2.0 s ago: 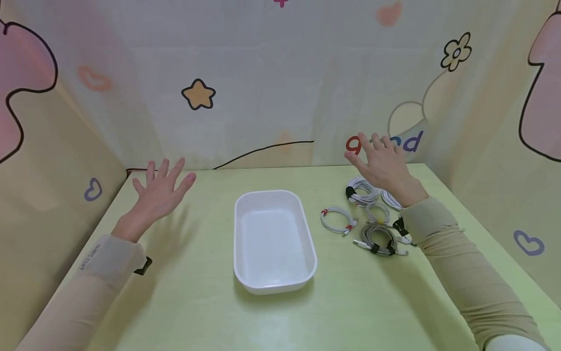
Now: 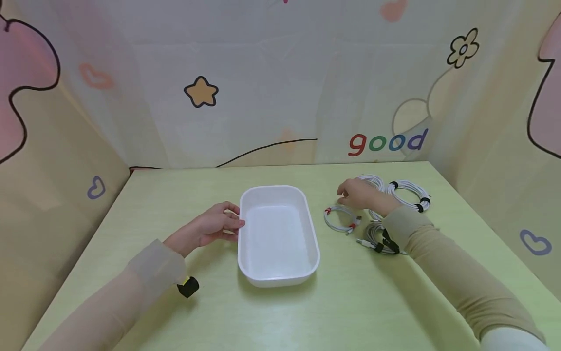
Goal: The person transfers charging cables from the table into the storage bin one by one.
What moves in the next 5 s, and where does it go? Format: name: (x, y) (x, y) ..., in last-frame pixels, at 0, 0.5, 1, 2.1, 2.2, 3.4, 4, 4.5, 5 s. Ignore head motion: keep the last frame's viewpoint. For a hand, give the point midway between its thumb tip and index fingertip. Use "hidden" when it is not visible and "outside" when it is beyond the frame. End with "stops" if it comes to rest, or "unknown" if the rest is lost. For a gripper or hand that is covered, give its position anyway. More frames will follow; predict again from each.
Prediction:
small white cable coil with red ties: (341, 218) (342, 221) (343, 219) (334, 201) (333, 200) (297, 195) (276, 199) (267, 203) (264, 208)
right hand: (336, 197) (338, 206) (342, 205) (336, 190) (335, 189) (301, 185) (282, 190) (274, 194) (272, 195)

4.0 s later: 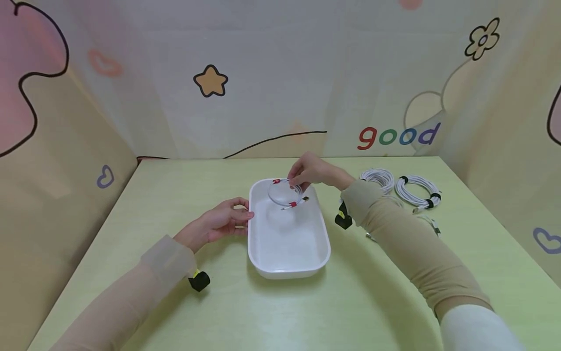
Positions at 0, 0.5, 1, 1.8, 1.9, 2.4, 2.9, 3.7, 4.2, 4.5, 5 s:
small white cable coil with red ties: (286, 193) (276, 196) (274, 202) (275, 211) stops
small white cable coil with yellow tie: (392, 206) (392, 206) (392, 206) (392, 206) (392, 206) (392, 206) (392, 206) (392, 206) (390, 204) (388, 199) (377, 193)
right hand: (292, 184) (283, 187) (282, 189) (322, 172) (329, 172) (363, 176) (390, 190) (396, 201) (391, 195) (390, 194) (380, 190)

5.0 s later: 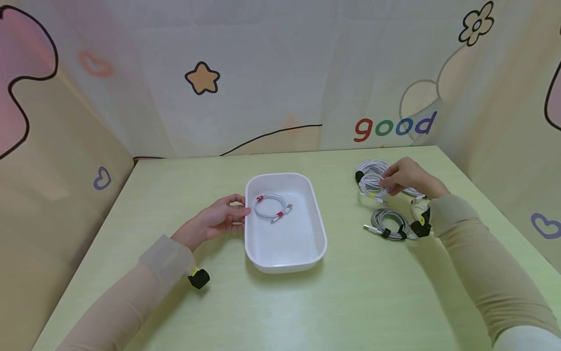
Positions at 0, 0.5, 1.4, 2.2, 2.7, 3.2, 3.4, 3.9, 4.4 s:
small white cable coil with yellow tie: (373, 185) (359, 180) (331, 175) (304, 178) (295, 181) (291, 186) (290, 186) (290, 186) (289, 201)
right hand: (376, 182) (362, 176) (336, 171) (309, 173) (300, 176) (296, 180) (295, 181) (296, 181) (308, 169)

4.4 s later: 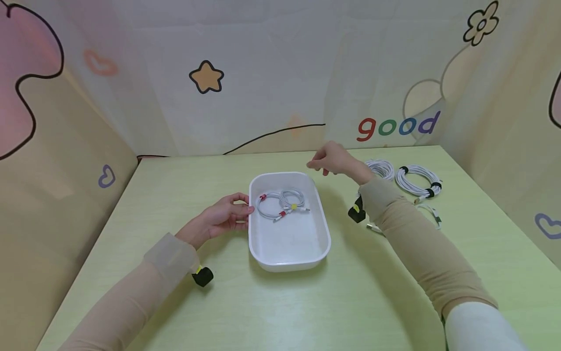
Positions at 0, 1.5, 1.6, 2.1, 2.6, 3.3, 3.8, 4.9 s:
thick white cable coil with one black strap: (378, 172) (376, 175) (375, 175) (374, 175) (374, 176) (366, 170) (358, 167) (338, 165)
right hand: (312, 168) (381, 180) (382, 179) (384, 176) (382, 176) (375, 170) (368, 167) (349, 163)

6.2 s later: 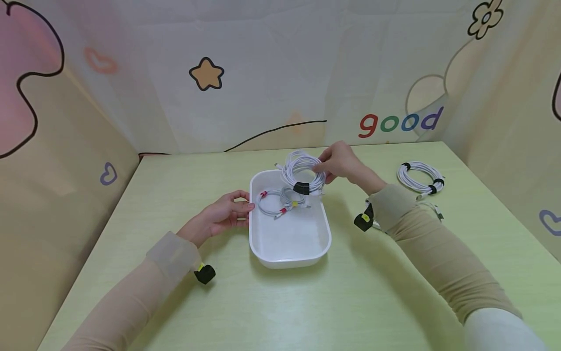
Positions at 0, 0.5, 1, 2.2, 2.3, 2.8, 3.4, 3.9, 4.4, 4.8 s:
thick white cable coil with one black strap: (303, 173) (290, 180) (284, 185) (281, 204) stops
gray cable coil with black straps: (393, 220) (393, 220) (393, 220) (393, 220) (393, 220) (393, 220) (394, 217) (393, 212) (389, 208) (378, 201)
right hand: (316, 169) (304, 176) (298, 179) (346, 162) (357, 162) (390, 190) (390, 206) (391, 200) (387, 197) (376, 191)

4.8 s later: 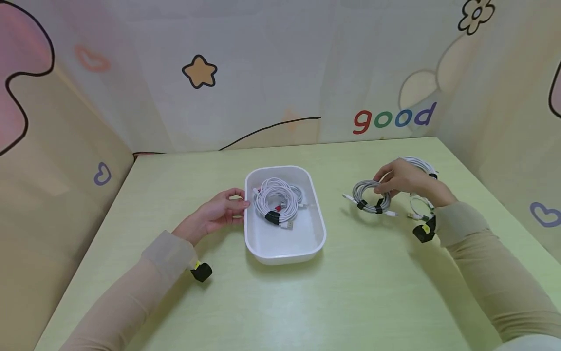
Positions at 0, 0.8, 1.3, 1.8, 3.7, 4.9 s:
gray cable coil with black straps: (372, 197) (336, 187) (314, 193) (301, 203) (286, 238) (286, 238)
small white cable coil with green ties: (422, 207) (422, 207) (422, 207) (422, 207) (421, 207) (406, 203)
right hand: (370, 187) (337, 178) (316, 182) (302, 191) (415, 189) (404, 190)

